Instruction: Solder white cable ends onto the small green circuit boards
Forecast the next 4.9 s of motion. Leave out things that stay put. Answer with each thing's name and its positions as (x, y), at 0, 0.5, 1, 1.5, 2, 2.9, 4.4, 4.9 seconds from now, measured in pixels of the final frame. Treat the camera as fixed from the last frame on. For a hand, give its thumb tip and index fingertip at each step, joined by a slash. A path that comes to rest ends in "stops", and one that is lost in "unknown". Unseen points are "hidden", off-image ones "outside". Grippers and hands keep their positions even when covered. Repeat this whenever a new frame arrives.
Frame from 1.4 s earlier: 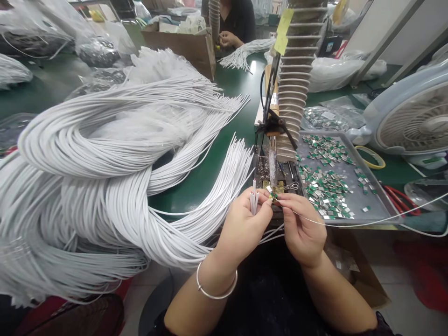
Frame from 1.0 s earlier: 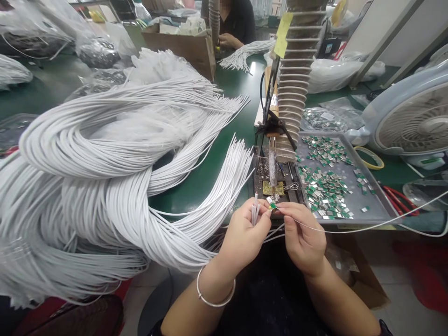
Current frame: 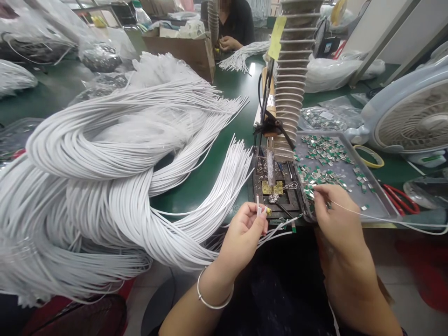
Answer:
thin silver solder wire: (389, 220) (366, 226) (364, 221) (363, 232) (364, 255) (363, 243) (365, 244) (365, 225)
small green circuit board: (311, 190) (279, 205) (276, 206) (273, 206) (274, 202) (275, 197) (274, 205) (275, 200)
left hand: (268, 209)/(265, 214) (267, 205)/(270, 214) (276, 205)/(270, 211) (272, 207)/(269, 209) (272, 204)/(269, 207) (268, 199)/(268, 199) (272, 210)/(274, 214) (272, 206)/(271, 211)
right hand: (316, 194)/(311, 192) (286, 209)/(281, 208) (283, 210)/(278, 210) (286, 214)/(277, 207) (289, 220)/(280, 213) (287, 213)/(277, 206) (286, 213)/(276, 207) (289, 212)/(280, 207)

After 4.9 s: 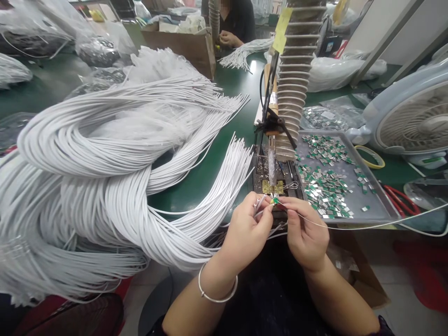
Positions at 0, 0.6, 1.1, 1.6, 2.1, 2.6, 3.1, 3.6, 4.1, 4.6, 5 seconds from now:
thin silver solder wire: (367, 227) (366, 224) (368, 223) (367, 231) (391, 240) (396, 228) (385, 209) (373, 251) (371, 246) (366, 233) (366, 234)
small bunch of white cables: (258, 207) (257, 203) (256, 202) (258, 216) (275, 248) (261, 245) (264, 217) (275, 221) (270, 217) (266, 216) (264, 218)
small green circuit board: (275, 200) (274, 195) (273, 196) (273, 207) (302, 221) hidden hidden hidden hidden hidden hidden
small green circuit board: hidden hidden hidden hidden hidden hidden (308, 190) (290, 207) (283, 214) (280, 210) (280, 211)
left hand: (272, 206)/(272, 211) (270, 202)/(270, 204) (267, 201)/(268, 204) (267, 212)/(271, 214) (274, 247)/(284, 255) (262, 247)/(264, 258) (272, 221)/(270, 226) (284, 225)/(271, 229) (280, 212)/(273, 220) (282, 212)/(273, 219) (279, 215)/(272, 222)
right hand: (289, 212)/(281, 207) (286, 209)/(277, 204) (283, 209)/(276, 204) (286, 220)/(276, 215) (324, 216)/(312, 211) (326, 201)/(317, 194) (312, 194)/(306, 194) (299, 215)/(293, 216) (290, 218)/(284, 219) (288, 212)/(281, 213) (285, 214)/(281, 213)

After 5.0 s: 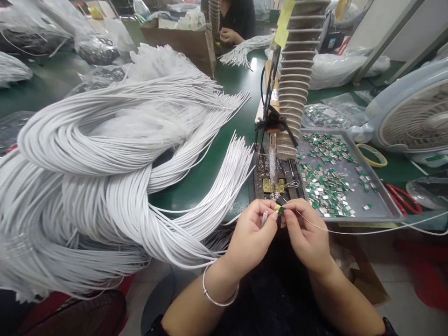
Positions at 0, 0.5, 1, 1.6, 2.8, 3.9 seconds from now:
thin silver solder wire: (367, 232) (371, 260) (369, 241) (367, 233) (361, 220) (397, 158)
small bunch of white cables: (265, 217) (261, 211) (260, 208) (259, 206) (258, 217) (251, 211)
small green circuit board: (281, 210) (279, 201) (278, 198) (277, 196) (275, 207) (264, 198)
left hand: (280, 213)/(273, 220) (273, 204)/(271, 213) (271, 203)/(268, 211) (270, 199)/(269, 206) (270, 209)/(271, 215) (264, 206)/(260, 212)
right hand: (286, 213)/(282, 212) (301, 220)/(297, 204) (292, 215)/(282, 209) (288, 211)/(278, 204) (284, 209)/(276, 209) (348, 202)/(341, 193)

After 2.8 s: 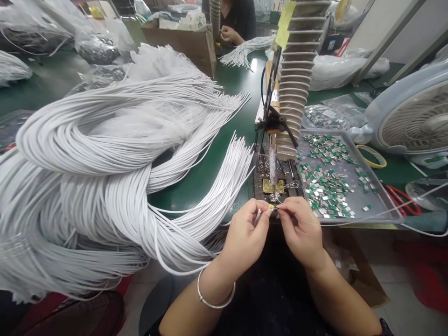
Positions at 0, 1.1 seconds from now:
thin silver solder wire: (361, 221) (396, 159)
small bunch of white cables: (258, 217) (250, 211)
small green circuit board: (275, 207) (263, 199)
left hand: (270, 210)/(271, 216) (264, 207)/(260, 213)
right hand: (284, 210)/(275, 210) (348, 203)/(341, 194)

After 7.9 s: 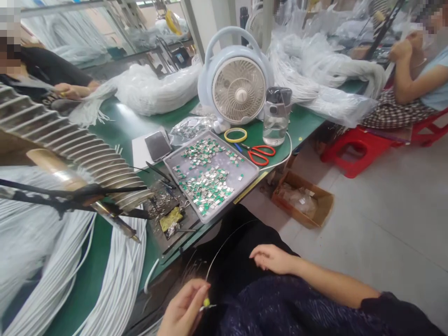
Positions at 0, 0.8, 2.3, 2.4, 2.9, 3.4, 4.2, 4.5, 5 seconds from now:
thin silver solder wire: hidden (243, 234) (223, 239) (221, 239) (206, 242) (199, 237) (192, 240) (187, 241) (184, 240)
small bunch of white cables: hidden (240, 255) (202, 270) (200, 271) (176, 277) (165, 272) (156, 269) (152, 269) (151, 267)
small green circuit board: hidden hidden (209, 258) (207, 257) (176, 260) (161, 253) (154, 249) (147, 249) (145, 248)
right hand: (256, 256)/(253, 256) (247, 227)/(249, 234) (219, 244)/(217, 253) (217, 244)/(212, 254) (205, 241)/(193, 238) (192, 239)/(182, 244) (185, 241)/(171, 249) (177, 242)/(165, 251) (175, 241)/(161, 250)

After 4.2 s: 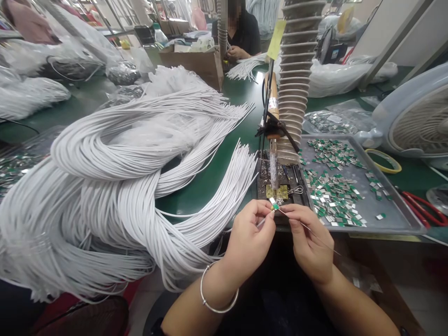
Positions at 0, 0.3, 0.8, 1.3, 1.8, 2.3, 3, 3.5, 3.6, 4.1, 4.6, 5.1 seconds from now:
thin silver solder wire: (309, 230) (310, 228) (309, 225) (309, 226) (309, 225) (310, 238) (354, 211) (350, 210) (349, 210) (331, 222) (314, 224) (313, 233)
small bunch of white cables: (261, 222) (261, 220) (262, 217) (260, 215) (260, 215) (259, 225) (257, 236) (270, 236) (269, 231) (270, 218) (269, 217) (264, 220)
small green circuit board: (275, 205) (275, 202) (276, 199) (275, 198) (275, 197) (274, 209) (306, 234) (306, 234) (306, 234) (306, 234) hidden hidden
small green circuit board: hidden hidden hidden hidden hidden hidden hidden (313, 188) (314, 189) (302, 209) (285, 212) (281, 212)
left hand: (273, 214)/(273, 219) (273, 212)/(274, 216) (273, 209)/(274, 212) (273, 205)/(273, 208) (273, 205)/(274, 208) (270, 216)/(273, 220) (268, 233)/(263, 216) (279, 236)/(272, 237) (279, 231)/(271, 235) (279, 214)/(273, 225) (284, 215)/(272, 224) (279, 217)/(271, 226)
right hand: (292, 222)/(285, 219) (291, 218)/(283, 217) (289, 214)/(282, 213) (288, 212)/(280, 210) (287, 211)/(280, 209) (287, 222)/(279, 218) (327, 191)/(320, 187) (317, 190)/(312, 190) (320, 190)/(315, 192) (308, 214)/(305, 212) (293, 218)/(289, 214) (290, 219)/(286, 216)

